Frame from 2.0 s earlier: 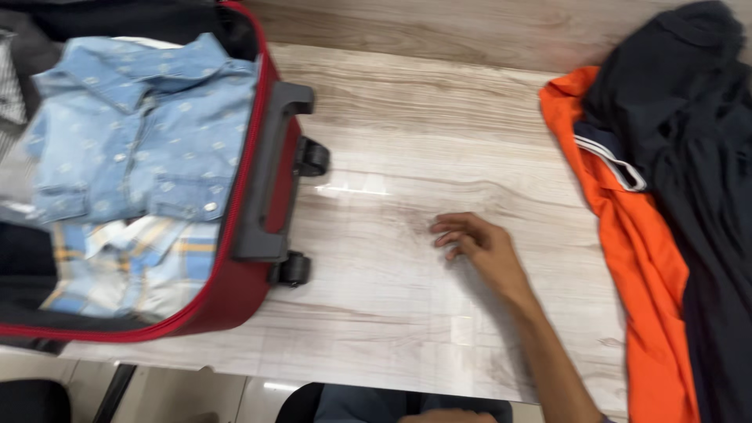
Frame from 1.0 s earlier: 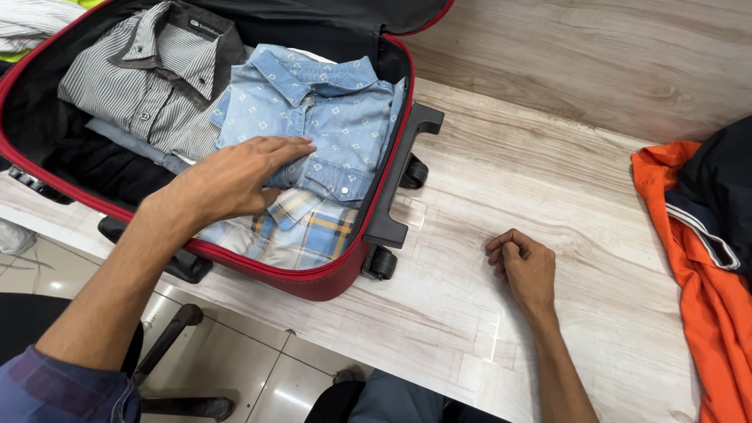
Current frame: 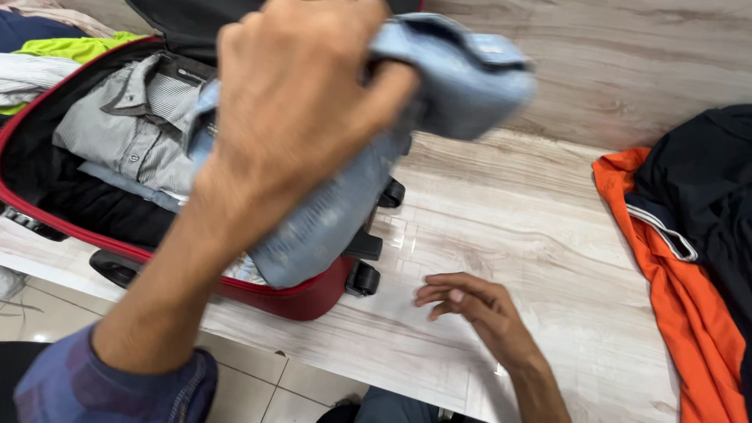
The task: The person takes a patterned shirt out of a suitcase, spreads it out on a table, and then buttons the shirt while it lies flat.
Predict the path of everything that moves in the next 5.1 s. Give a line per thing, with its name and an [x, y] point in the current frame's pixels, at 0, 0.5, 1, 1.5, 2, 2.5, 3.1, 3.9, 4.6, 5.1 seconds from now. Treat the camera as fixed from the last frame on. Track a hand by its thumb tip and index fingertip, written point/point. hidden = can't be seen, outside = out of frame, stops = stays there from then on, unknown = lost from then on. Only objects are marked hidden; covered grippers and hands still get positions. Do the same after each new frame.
light blue patterned denim shirt: [364, 141] [530, 308] [525, 279] [519, 249] [524, 213] [525, 227] [524, 212] [522, 204] [530, 202] [530, 207]
left hand: [397, 71]/[376, 51] [553, 392]/[553, 346] [519, 342]/[560, 312] [480, 259]/[484, 232] [494, 210]/[497, 189] [490, 228]/[497, 197] [506, 215]/[516, 201] [513, 216]/[514, 208] [519, 225]/[518, 218] [522, 216]/[517, 210]
right hand: [459, 289]/[435, 274] [625, 304]/[579, 272] [685, 300]/[642, 290] [554, 270]/[597, 251] [556, 230]/[594, 216] [585, 237]/[617, 216] [519, 213]/[530, 208] [526, 213]/[529, 211] [523, 212]/[526, 202] [531, 212]/[531, 206]

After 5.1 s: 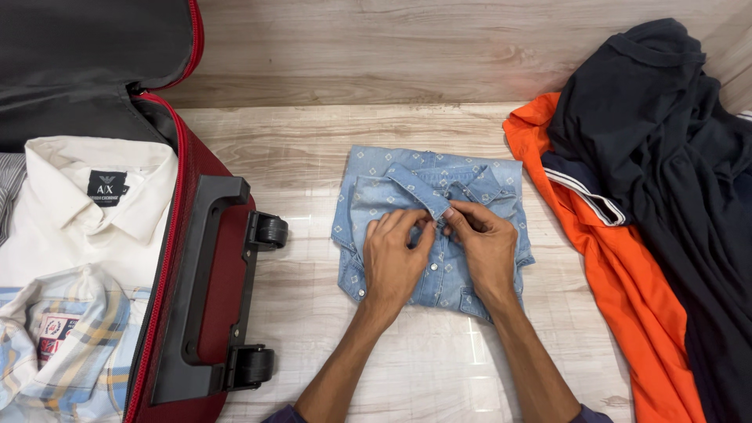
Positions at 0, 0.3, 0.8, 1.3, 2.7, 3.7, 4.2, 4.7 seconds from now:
left hand: [433, 226]/[427, 217] [429, 224]/[423, 216] [433, 223]/[417, 230] [434, 225]/[423, 225] [440, 228]/[423, 229] [422, 215]/[414, 234] [403, 204]/[410, 230] [402, 211]/[411, 224]
right hand: [446, 213]/[446, 203] [445, 213]/[441, 205] [440, 218]/[440, 211] [446, 218]/[444, 213] [445, 224]/[447, 218] [454, 215]/[446, 207] [459, 209]/[459, 201] [428, 272]/[439, 259]

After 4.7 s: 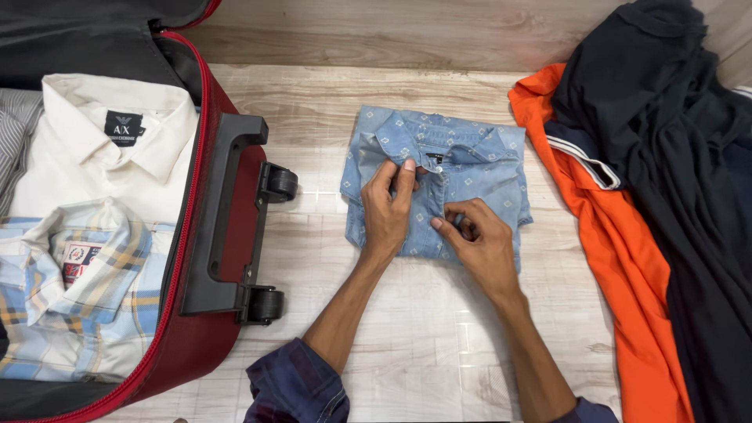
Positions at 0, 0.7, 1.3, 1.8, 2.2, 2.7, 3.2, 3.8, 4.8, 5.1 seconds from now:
light blue patterned denim shirt: [436, 183] [441, 192] [440, 193] [485, 235] [453, 241] [431, 246] [431, 246] [431, 246] [427, 197] [429, 198]
left hand: [411, 163]/[417, 178] [395, 163]/[366, 134] [378, 175]/[384, 161] [342, 265]/[345, 263] unknown
right hand: [432, 224]/[443, 213] [499, 195]/[513, 164] [504, 203]/[510, 183] [652, 287]/[664, 276] unknown

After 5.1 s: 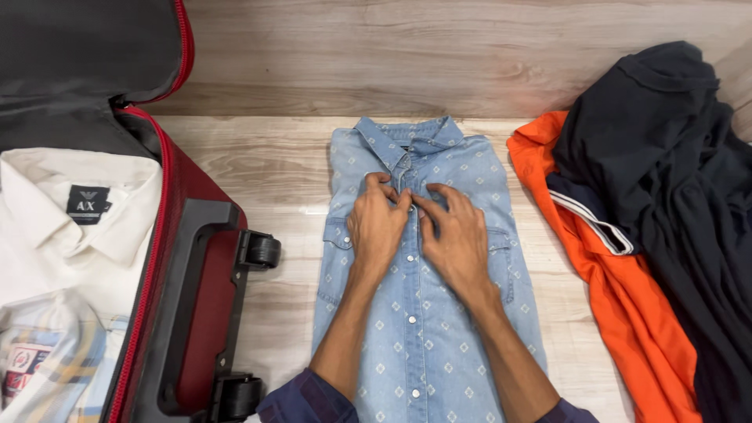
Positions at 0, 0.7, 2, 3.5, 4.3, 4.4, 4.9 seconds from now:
light blue patterned denim shirt: [421, 273] [420, 267] [417, 266] [420, 296] [421, 289] stops
left hand: [405, 191]/[385, 178] [386, 192]/[381, 188] [384, 183]/[377, 169] [406, 244]/[391, 248] [406, 243]/[390, 250] [401, 246]/[389, 248] [408, 234]/[389, 243]
right hand: [421, 217]/[415, 197] [412, 205]/[427, 192] [423, 205]/[420, 197] [415, 251]/[413, 227] [413, 253]/[421, 223] [412, 252]/[422, 223] [416, 257]/[421, 223]

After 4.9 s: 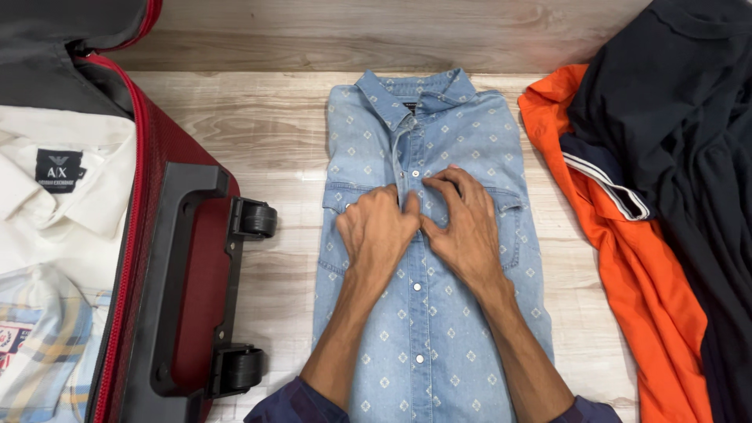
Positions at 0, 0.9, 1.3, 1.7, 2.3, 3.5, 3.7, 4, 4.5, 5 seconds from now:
light blue patterned denim shirt: [425, 251] [426, 250] [427, 252] [426, 256] [426, 279] [427, 296] [427, 294] [428, 288] [428, 283] [429, 281]
left hand: [415, 195]/[394, 205] [398, 192]/[390, 206] [388, 185]/[384, 208] [389, 178]/[384, 202] [387, 173]/[384, 193] [399, 253]/[375, 254] [404, 252]/[379, 255] [391, 243]/[380, 234] [382, 241]/[376, 228] [370, 227]/[379, 249]
right hand: [422, 219]/[428, 183] [411, 212]/[427, 183] [410, 211]/[427, 183] [425, 200]/[428, 186] [410, 256]/[420, 209] [408, 268]/[424, 213] [410, 263]/[421, 212] [407, 262]/[425, 210] [400, 267]/[429, 211] [400, 265]/[429, 211]

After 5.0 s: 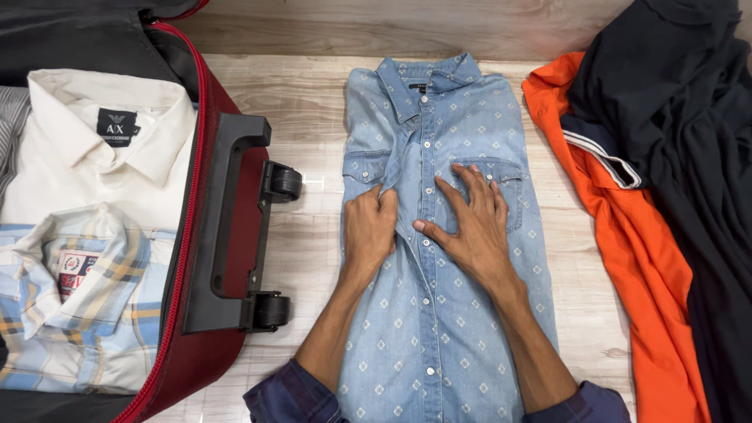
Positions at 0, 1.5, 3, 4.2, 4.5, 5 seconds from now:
light blue patterned denim shirt: [439, 241] [439, 235] [438, 233] [442, 219] [444, 218] [446, 224]
left hand: [387, 190]/[394, 212] [418, 171]/[419, 146] [421, 178]/[401, 183] [398, 162]/[399, 193] [392, 158]/[397, 196] [392, 158]/[395, 192]
right hand: [413, 227]/[438, 180] [440, 140]/[443, 109] [431, 189]/[444, 156] [422, 184]/[443, 153] [421, 185]/[442, 154] [433, 182]/[450, 154]

